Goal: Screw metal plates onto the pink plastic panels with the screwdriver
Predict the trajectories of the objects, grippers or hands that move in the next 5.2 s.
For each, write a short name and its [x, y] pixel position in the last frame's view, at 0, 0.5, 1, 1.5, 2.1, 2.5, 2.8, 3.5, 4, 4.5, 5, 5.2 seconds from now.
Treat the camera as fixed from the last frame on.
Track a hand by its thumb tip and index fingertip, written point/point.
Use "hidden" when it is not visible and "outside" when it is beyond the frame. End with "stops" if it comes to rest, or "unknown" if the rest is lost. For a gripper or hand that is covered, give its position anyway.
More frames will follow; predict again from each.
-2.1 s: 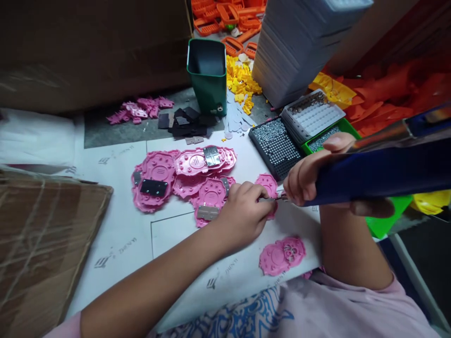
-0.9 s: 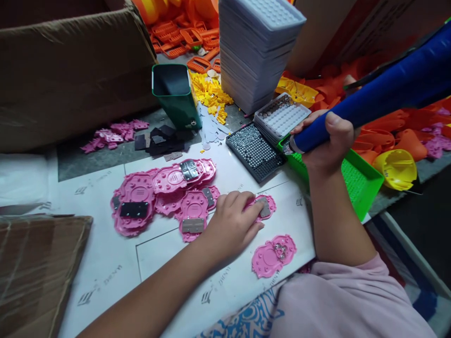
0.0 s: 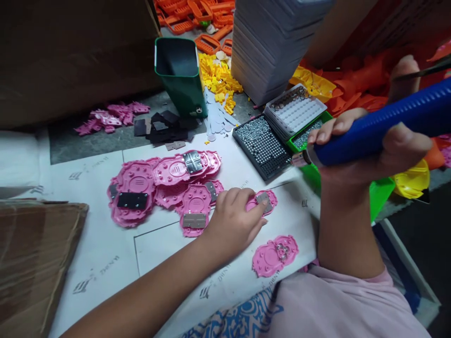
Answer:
blue electric screwdriver: [384, 129] [330, 146] [322, 151] [328, 161] [394, 111] [397, 104] [401, 102] [384, 134] [342, 139] [330, 153] [353, 138] [375, 119]
pink panel with gray plate: [258, 203] [255, 200] [255, 200] [256, 199] [264, 212] [264, 213] [263, 213] [258, 205] stops
left hand: [263, 216]/[264, 205] [260, 213]/[261, 201] [261, 212]/[261, 200] [261, 212]/[263, 204] [272, 233]/[268, 205] [264, 235]/[274, 209] [261, 234]/[272, 209] [268, 223]/[264, 198] [269, 222]/[263, 199] [270, 227]/[263, 202] [270, 225]/[263, 197] [269, 225]/[263, 198]
right hand: [390, 126]/[384, 109] [327, 179]/[313, 110] [320, 186]/[311, 114] [312, 207]/[291, 135] [372, 113]/[355, 126] [363, 114]/[351, 123] [357, 115]/[346, 118] [394, 131]/[379, 125] [322, 168]/[325, 108] [308, 187]/[302, 142] [348, 153]/[350, 118] [353, 126]/[338, 133]

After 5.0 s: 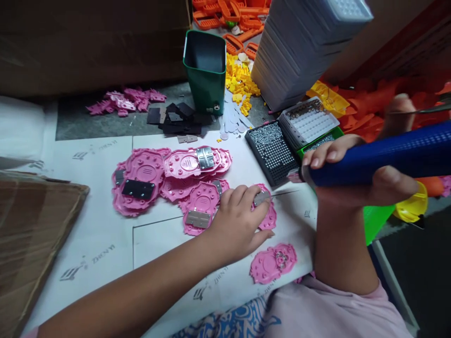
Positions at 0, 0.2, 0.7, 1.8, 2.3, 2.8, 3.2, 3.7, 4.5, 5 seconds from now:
blue electric screwdriver: [384, 158] [401, 142] [408, 135] [420, 132] [405, 154] [392, 153] [394, 163] [419, 161] [444, 142] [377, 150]
pink panel with gray plate: [263, 208] [264, 208] [264, 209] [263, 209] [262, 204] [261, 203] [261, 204] [263, 205] [198, 219] [186, 219]
left hand: [272, 232]/[268, 203] [271, 232]/[268, 203] [270, 230]/[268, 202] [270, 230]/[267, 203] [269, 225]/[263, 197] [270, 223]/[264, 195] [269, 225]/[262, 196] [270, 227]/[263, 197] [210, 227]/[198, 201] [245, 244]/[244, 227]
right hand: [376, 172]/[385, 138] [377, 146]/[361, 151] [360, 142]/[347, 144] [370, 141]/[351, 144] [392, 178]/[383, 129] [349, 185]/[342, 121] [339, 199]/[337, 140] [390, 186]/[404, 114] [368, 167]/[372, 121] [350, 160]/[360, 112]

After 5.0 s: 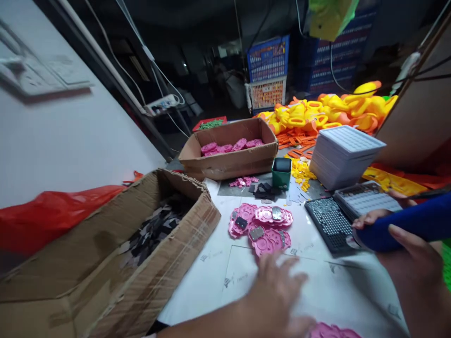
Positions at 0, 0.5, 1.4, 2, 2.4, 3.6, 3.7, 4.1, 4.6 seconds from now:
blue electric screwdriver: [412, 223] [404, 224] outside outside outside outside outside outside outside
pink plastic panel: [333, 332] [332, 296] [325, 295] [325, 295] [325, 295] [330, 287] [332, 287] [328, 284] [319, 276]
small black plate: hidden hidden hidden [265, 186] [300, 241] [332, 290] [334, 290] [332, 289] [326, 281]
left hand: [306, 301]/[304, 277] [323, 300]/[319, 292] [263, 194]/[260, 188] [272, 192]/[268, 184] [310, 257]/[296, 231] [332, 305]/[334, 281] [333, 304]/[337, 283] [330, 301]/[335, 281] [325, 291]/[329, 276]
right hand: [383, 225]/[388, 195] [374, 227]/[383, 208] [382, 220]/[385, 196] [381, 220]/[382, 197] [385, 219]/[389, 192] [406, 215]/[412, 203] [404, 211]/[410, 207] [394, 207]/[393, 210] [389, 211]/[393, 205]

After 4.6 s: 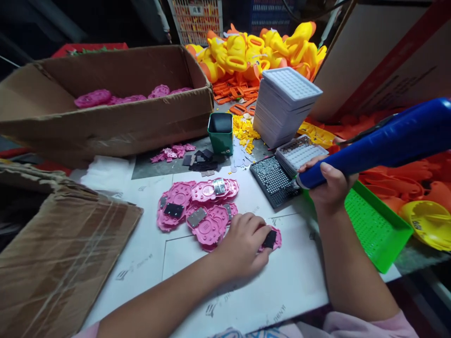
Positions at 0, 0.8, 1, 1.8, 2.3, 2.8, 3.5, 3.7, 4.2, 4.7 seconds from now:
blue electric screwdriver: [381, 146] [369, 157] [362, 166] [343, 177] [304, 196] [292, 197] [290, 200] [291, 203] [327, 190] [368, 158]
pink plastic panel: [264, 240] [265, 238] [265, 238] [267, 237] [264, 233] [261, 229] [262, 229] [261, 229] [262, 233] [266, 236]
small black plate: [269, 239] [269, 237] [269, 237] [270, 237] [270, 234] [269, 230] [269, 229] [269, 229] [268, 232] [270, 240]
left hand: [269, 249]/[272, 233] [271, 246]/[270, 231] [271, 246]/[270, 231] [271, 244]/[271, 231] [271, 241]/[268, 229] [269, 237]/[266, 226] [270, 236]/[266, 227] [268, 235]/[267, 229] [274, 245]/[266, 228] [261, 244]/[272, 230]
right hand: [321, 166]/[324, 159] [336, 165]/[336, 155] [344, 170]/[340, 164] [339, 178]/[332, 179] [305, 217]/[294, 171] [305, 220]/[287, 176] [301, 224]/[287, 181] [297, 230]/[284, 187] [338, 199]/[328, 165] [334, 166]/[326, 169]

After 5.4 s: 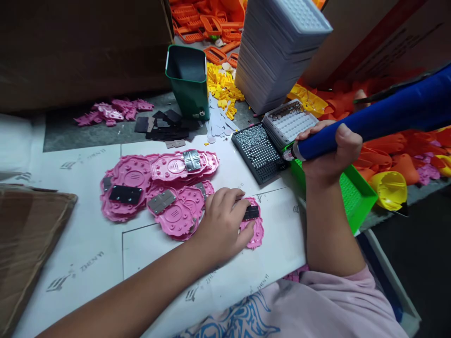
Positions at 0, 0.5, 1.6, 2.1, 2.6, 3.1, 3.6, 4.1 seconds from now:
blue electric screwdriver: [377, 120] [334, 162] [287, 184] [319, 164] [356, 128] [352, 128] [351, 148] [304, 177]
left hand: [248, 219]/[250, 205] [248, 211]/[247, 202] [248, 214]/[245, 205] [251, 214]/[243, 204] [249, 221]/[248, 204] [250, 219]/[248, 201] [249, 213]/[246, 195] [249, 214]/[247, 195]
right hand: [340, 127]/[325, 135] [356, 175]/[358, 125] [301, 216]/[280, 158] [333, 173]/[327, 133] [350, 128]/[334, 132] [343, 130]/[336, 129] [369, 125]/[340, 116] [313, 211]/[281, 140]

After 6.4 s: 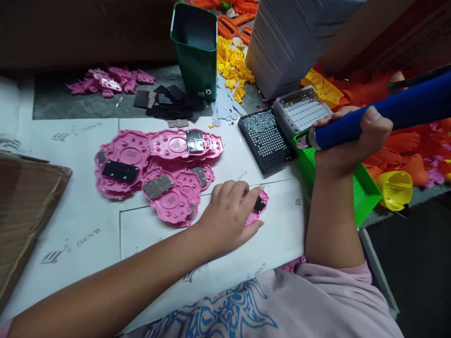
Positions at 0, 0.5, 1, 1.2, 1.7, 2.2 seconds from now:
blue electric screwdriver: hidden [348, 146] [313, 153] [311, 154] [297, 161] [345, 158]
pink plastic panel: [254, 207] [253, 197] [253, 195] [254, 196] [254, 196] [258, 206]
small black plate: [259, 204] [257, 194] [256, 192] [257, 194] [258, 192] [263, 204]
left hand: [259, 220]/[257, 191] [253, 207]/[254, 187] [253, 206]/[253, 180] [253, 206]/[254, 181] [253, 206]/[252, 179] [259, 218]/[263, 191]

